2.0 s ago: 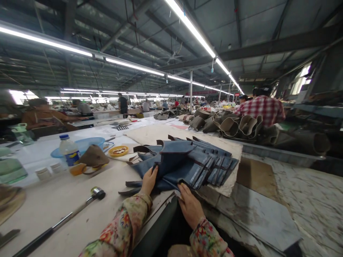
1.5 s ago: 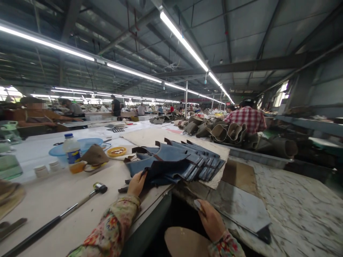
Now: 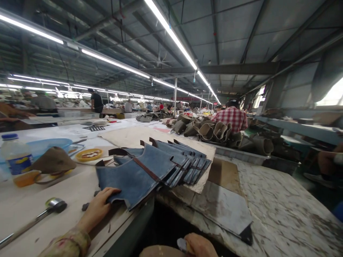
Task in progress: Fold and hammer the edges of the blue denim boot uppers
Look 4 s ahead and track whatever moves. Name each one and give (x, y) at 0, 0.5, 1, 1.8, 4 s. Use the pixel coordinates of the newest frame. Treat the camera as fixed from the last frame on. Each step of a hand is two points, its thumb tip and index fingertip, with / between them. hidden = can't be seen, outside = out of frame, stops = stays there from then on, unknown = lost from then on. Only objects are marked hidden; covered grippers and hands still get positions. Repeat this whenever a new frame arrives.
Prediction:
blue denim boot upper with brown strips: (138, 175) (137, 174) (136, 174) (135, 174) (206, 222)
left hand: (110, 203)/(121, 192) (115, 200)/(121, 191) (113, 201)/(121, 192) (118, 196)/(123, 190) (136, 199)/(139, 191)

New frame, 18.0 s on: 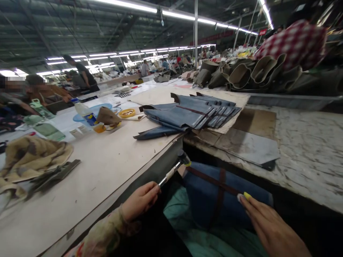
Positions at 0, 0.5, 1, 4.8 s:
hammer with black grip: (161, 183) (162, 185) (181, 189) (106, 172)
left hand: (161, 185)/(159, 194) (162, 189)/(160, 196) (179, 194)/(178, 200) (163, 152)/(166, 141)
right hand: (249, 219)/(239, 198) (250, 219)/(240, 198) (257, 226)/(245, 205) unknown

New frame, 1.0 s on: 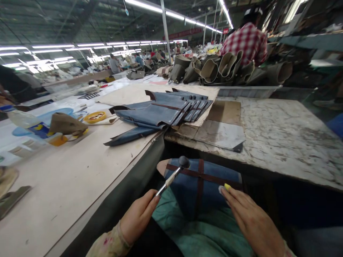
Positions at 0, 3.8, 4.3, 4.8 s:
hammer with black grip: (160, 191) (69, 193) stops
left hand: (159, 197)/(160, 203) (133, 158)/(136, 145) (149, 137)/(151, 130) (157, 121)/(156, 117)

